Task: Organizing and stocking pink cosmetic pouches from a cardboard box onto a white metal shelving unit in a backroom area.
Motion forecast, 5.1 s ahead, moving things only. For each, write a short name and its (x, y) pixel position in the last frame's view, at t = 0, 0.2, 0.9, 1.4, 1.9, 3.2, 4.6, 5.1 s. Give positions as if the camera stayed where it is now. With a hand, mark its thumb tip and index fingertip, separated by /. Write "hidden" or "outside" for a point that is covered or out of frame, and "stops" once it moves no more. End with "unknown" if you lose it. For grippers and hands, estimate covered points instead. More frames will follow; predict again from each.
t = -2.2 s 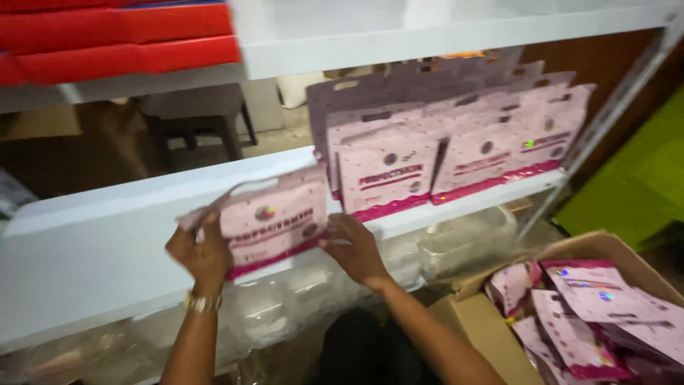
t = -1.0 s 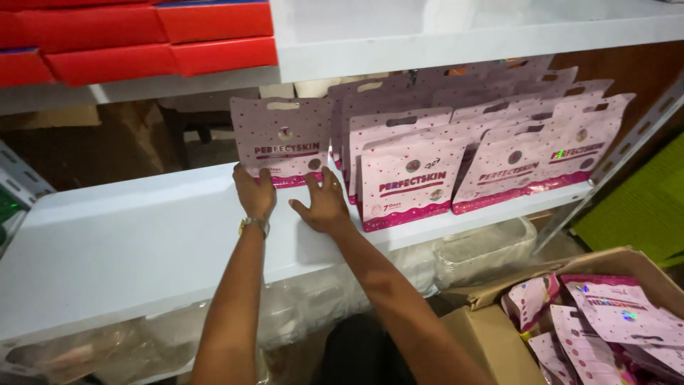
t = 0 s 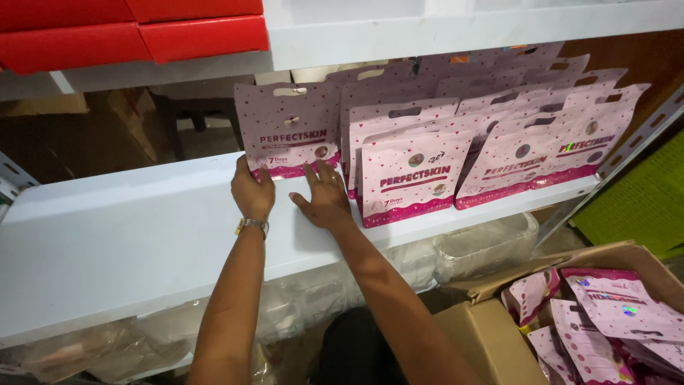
pink Perfectskin pouch with woman's picture: hidden hidden hidden hidden hidden (619, 324) (667, 325) (632, 261)
left hand: (260, 167)/(252, 156) (252, 166)/(253, 171) (253, 165)/(252, 174) (256, 167)/(251, 167) (345, 199)/(337, 197) (581, 311)/(569, 316) (632, 323)/(611, 281) (584, 274)/(550, 243)
right hand: (290, 195)/(306, 163) (285, 199)/(296, 167) (284, 200)/(298, 166) (287, 199)/(302, 166) (337, 247)/(339, 236) (605, 361)/(616, 354) (675, 368)/(679, 359) (657, 301)/(650, 295)

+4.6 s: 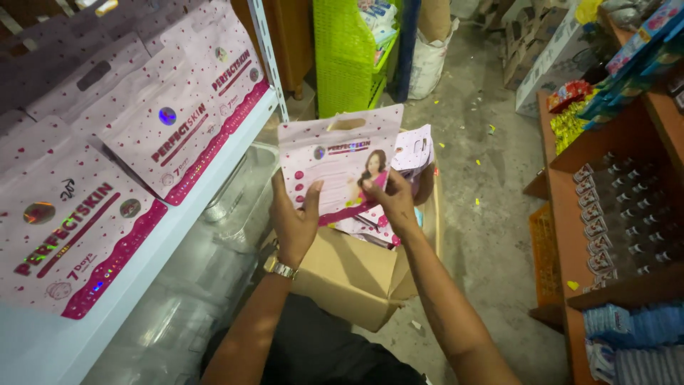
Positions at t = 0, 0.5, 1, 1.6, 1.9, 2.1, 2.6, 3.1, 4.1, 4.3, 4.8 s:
pink Perfectskin pouch with woman's picture: (340, 166) (278, 148) (36, 289) outside outside outside outside outside outside outside outside
left hand: (318, 185)/(291, 167) (246, 188)/(206, 185) outside outside outside outside outside outside outside outside outside
right hand: (365, 184)/(366, 177) (320, 158)/(319, 155) (114, 246)/(121, 224) outside outside outside outside outside outside (12, 323)/(14, 311) outside

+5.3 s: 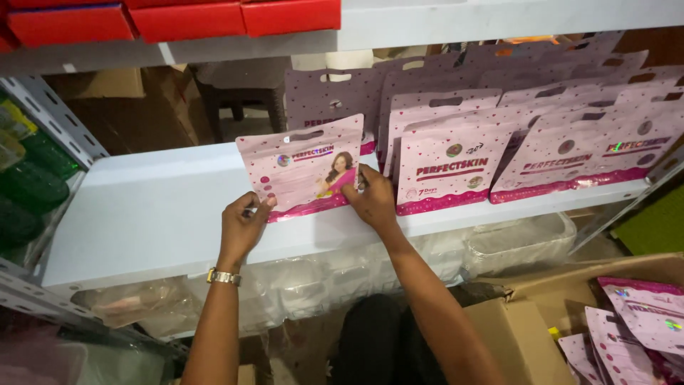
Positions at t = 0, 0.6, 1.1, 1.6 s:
pink Perfectskin pouch with woman's picture: (306, 169) (324, 144) (330, 130) (329, 127)
left hand: (274, 201)/(261, 216) (306, 169)/(293, 167) (312, 156)/(297, 164) (309, 157)/(299, 158)
right hand: (345, 184)/(351, 173) (339, 192)/(364, 153) (336, 194)/(348, 155) (335, 195)/(343, 157)

